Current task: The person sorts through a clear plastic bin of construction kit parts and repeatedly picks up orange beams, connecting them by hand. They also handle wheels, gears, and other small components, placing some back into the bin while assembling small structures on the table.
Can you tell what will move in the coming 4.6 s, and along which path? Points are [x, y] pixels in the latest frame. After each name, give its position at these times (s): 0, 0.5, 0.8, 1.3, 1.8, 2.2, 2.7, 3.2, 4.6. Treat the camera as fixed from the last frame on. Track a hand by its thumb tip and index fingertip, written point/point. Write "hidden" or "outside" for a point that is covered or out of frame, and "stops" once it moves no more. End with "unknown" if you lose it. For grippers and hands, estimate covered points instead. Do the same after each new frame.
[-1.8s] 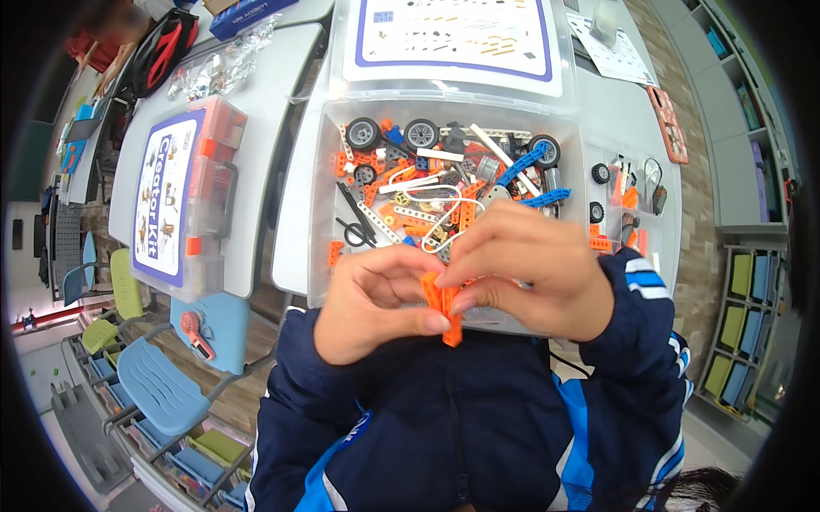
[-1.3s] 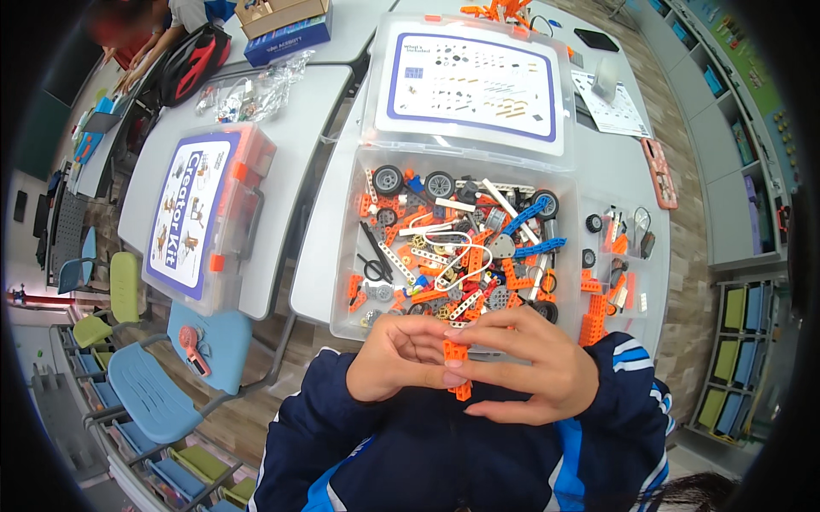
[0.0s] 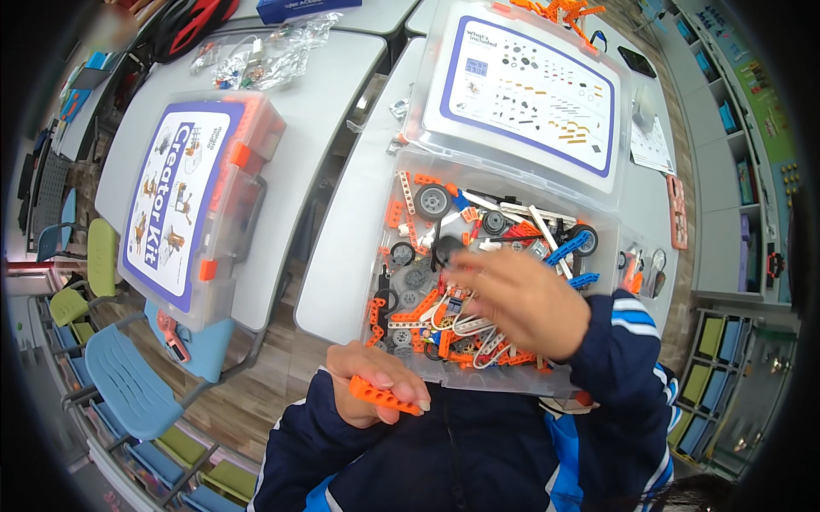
pair of short orange beams: [386, 397] [383, 395] [381, 398] [374, 396] [364, 394] [360, 392] [411, 353] [523, 351] [491, 341]
black wheel with gray hub: [433, 201] [433, 201] [411, 258] stops
black wheel with gray hub: [447, 252] [466, 249] stops
looped white cord: [471, 329] [499, 307] stops
left hand: [373, 431]/[380, 383] [368, 425]/[373, 381] [366, 425]/[370, 381] [364, 420]/[358, 378] [347, 418]/[343, 374] [344, 412]/[336, 368] [413, 368]/[408, 326] [525, 363]/[527, 328] [485, 349]/[495, 319]
right hand: [471, 326]/[445, 277] [441, 327]/[422, 261] [434, 347]/[409, 282] [453, 388]/[434, 341] [546, 299]/[542, 258] [559, 287]/[543, 258] [558, 320]/[561, 308] [547, 367]/[540, 339] [538, 320]/[530, 306]

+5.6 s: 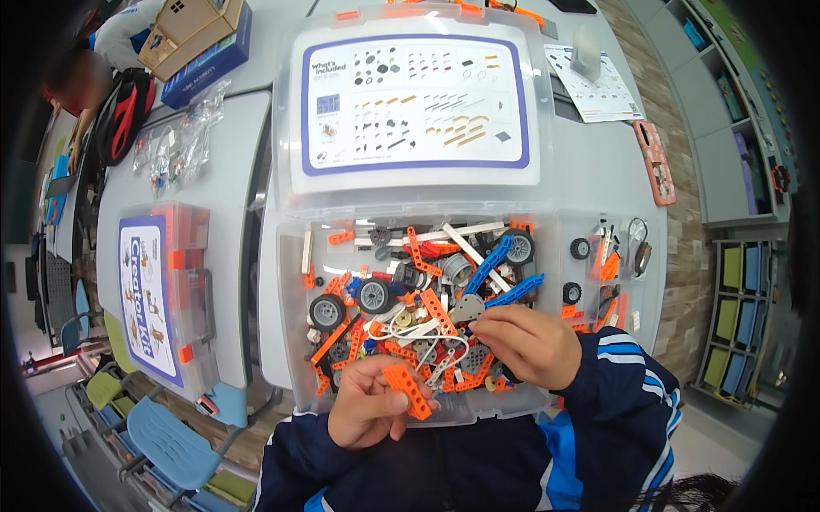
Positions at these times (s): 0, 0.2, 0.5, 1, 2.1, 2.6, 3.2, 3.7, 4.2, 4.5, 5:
pair of short orange beams: [407, 390] [409, 388] [408, 387] [431, 385] [479, 465] [506, 478] [519, 450] [516, 442] [516, 443] [524, 432] [515, 424]
orange perforated beam: hidden hidden hidden [471, 380] [494, 470] [513, 479] [533, 451] [534, 452] [576, 429] [579, 374] [570, 375]
left hand: [395, 397]/[406, 371] [398, 395]/[411, 370] [399, 396]/[407, 369] [431, 390]/[438, 358] [482, 474]/[493, 446] [501, 476]/[514, 457] [525, 456]/[531, 439] [520, 447]/[528, 427] [525, 450]/[530, 435] [529, 446]/[536, 429] [520, 437]/[526, 421]
right hand: [491, 342]/[475, 325] [490, 341]/[473, 324] [495, 337]/[471, 321] [485, 385]/[468, 340] [497, 487]/[497, 459] [496, 482]/[507, 471] [524, 468]/[544, 446] [522, 472]/[545, 441] [558, 445]/[592, 411] [586, 372]/[602, 326] [585, 368]/[581, 312]

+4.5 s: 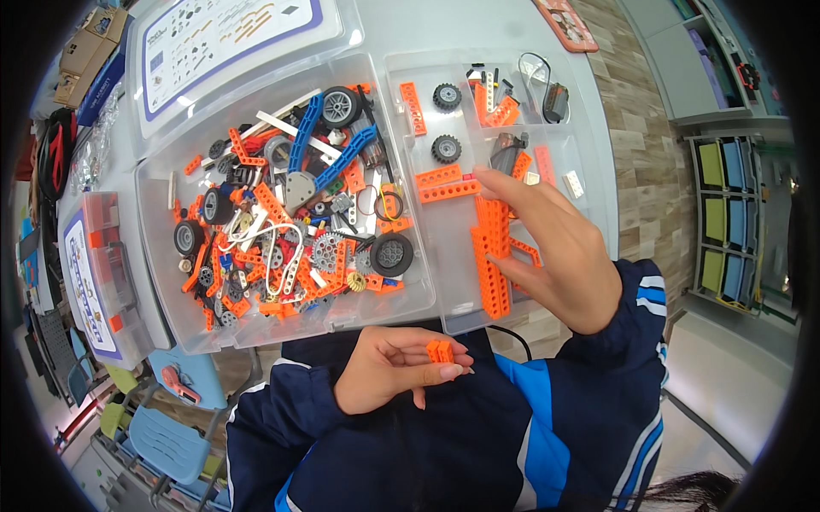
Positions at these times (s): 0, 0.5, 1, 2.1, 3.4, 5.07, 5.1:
pair of short orange beams: [441, 352] [431, 342] [435, 359] [423, 359] [435, 363] [432, 352] [432, 351]
short orange perforated beam: hidden hidden hidden hidden [452, 367] [469, 355] [469, 353]
left hand: [450, 371]/[462, 347] [440, 359]/[448, 337] [442, 375]/[458, 353] [437, 371]/[444, 352] [442, 363]/[450, 336] stops
right hand: [505, 256]/[485, 172] [508, 253]/[467, 171] [486, 264]/[442, 203] [493, 230]/[389, 240] [463, 376]/[419, 329] [471, 364]/[464, 334] [470, 361]/[464, 332]

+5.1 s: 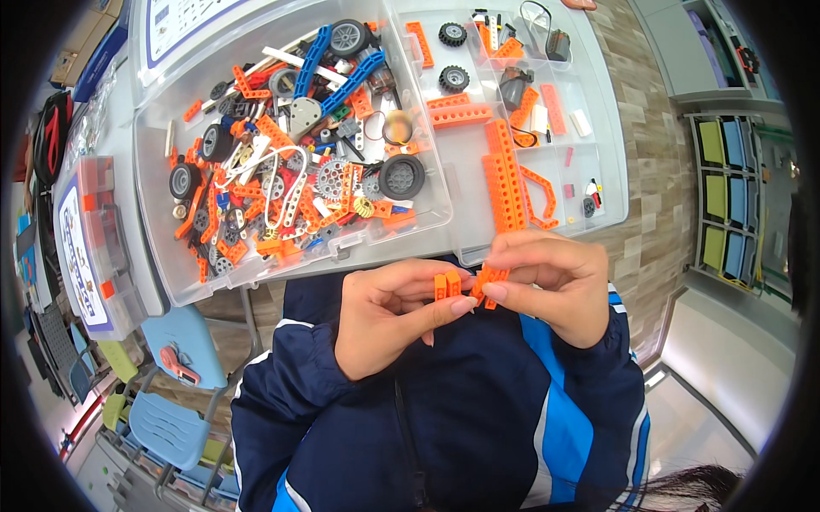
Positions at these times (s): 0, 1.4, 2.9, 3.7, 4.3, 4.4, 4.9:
pair of short orange beams: [447, 285] [455, 307] [388, 293] [383, 292] stops
short orange perforated beam: [489, 283] [500, 305] [474, 253] [479, 253] [474, 250] stops
left hand: [465, 300]/[465, 267] [467, 308]/[480, 294] [396, 292]/[408, 270] unknown
right hand: [491, 293]/[483, 258] [526, 293]/[497, 281] [513, 265]/[486, 250] [515, 268]/[494, 254] [510, 273]/[485, 247] [507, 273]/[485, 247] [507, 273]/[481, 237]

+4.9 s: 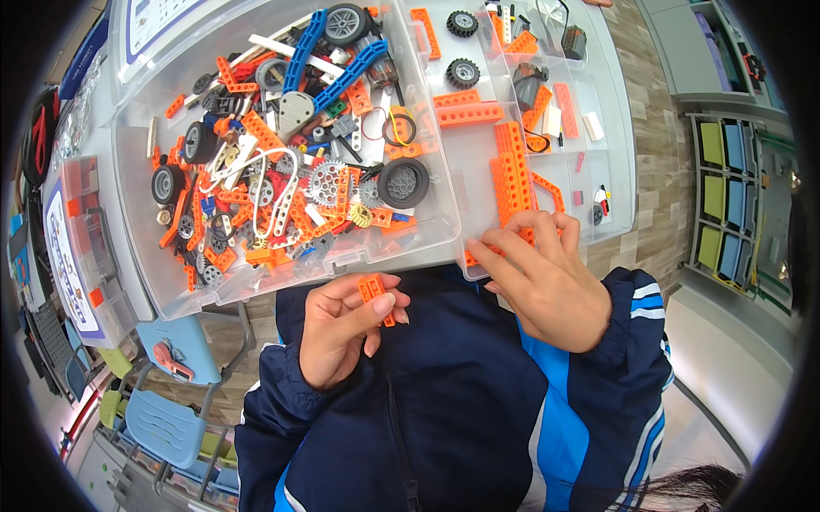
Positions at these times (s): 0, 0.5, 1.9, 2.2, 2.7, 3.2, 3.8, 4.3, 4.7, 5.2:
pair of short orange beams: [380, 300] [384, 298] [481, 369] [490, 321] [481, 264] [470, 267] stops
right hand: [511, 282]/[486, 245] [507, 275]/[484, 250] [477, 396]/[456, 386] [515, 319]/[491, 296] [526, 258]/[496, 249] [510, 267]/[497, 257] [499, 271]/[482, 249] [505, 270]/[482, 250] [522, 270]/[483, 234] [453, 196]/[379, 175]

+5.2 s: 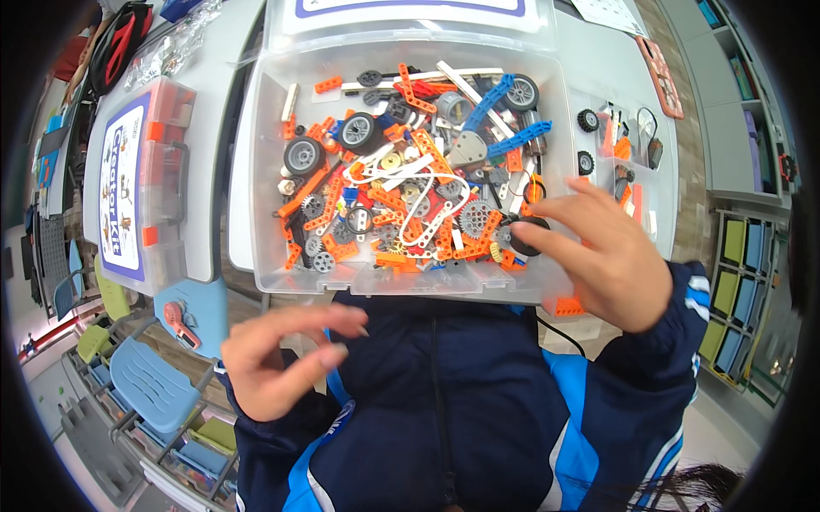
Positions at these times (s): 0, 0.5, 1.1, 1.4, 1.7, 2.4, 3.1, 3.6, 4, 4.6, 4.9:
orange seven-hole beam: hidden hidden [391, 242] [402, 232] [438, 275] [312, 232] [319, 228] [318, 227] [319, 231] [317, 227] [336, 223]
orange straight beam: hidden hidden hidden hidden hidden hidden hidden hidden hidden [489, 181] [554, 217]
gray plate with two blue arms: [489, 131] [489, 131] [489, 131] [489, 131] [489, 131] [489, 131] [485, 130] [378, 116] stops
looped white cord: [423, 198] [390, 157] [365, 140] [362, 153] [353, 177] stops
left hand: [345, 348]/[345, 306] [380, 238]/[406, 201] [345, 193]/[348, 163] [343, 194]/[342, 165] [330, 243]/[337, 194] [288, 228]/[314, 195] [294, 222]/[321, 190] [293, 220]/[317, 191] [293, 225]/[318, 196] [291, 222]/[314, 191] [327, 219]/[345, 181]
right hand: [570, 255]/[533, 226] [491, 213]/[443, 166] [414, 241]/[419, 221] [424, 235]/[428, 220] [463, 292]/[459, 268] [559, 195]/[547, 182] [553, 177]/[504, 147] [528, 142]/[479, 108] [518, 241]/[486, 218] [511, 194]/[513, 181] [572, 239]/[566, 208]

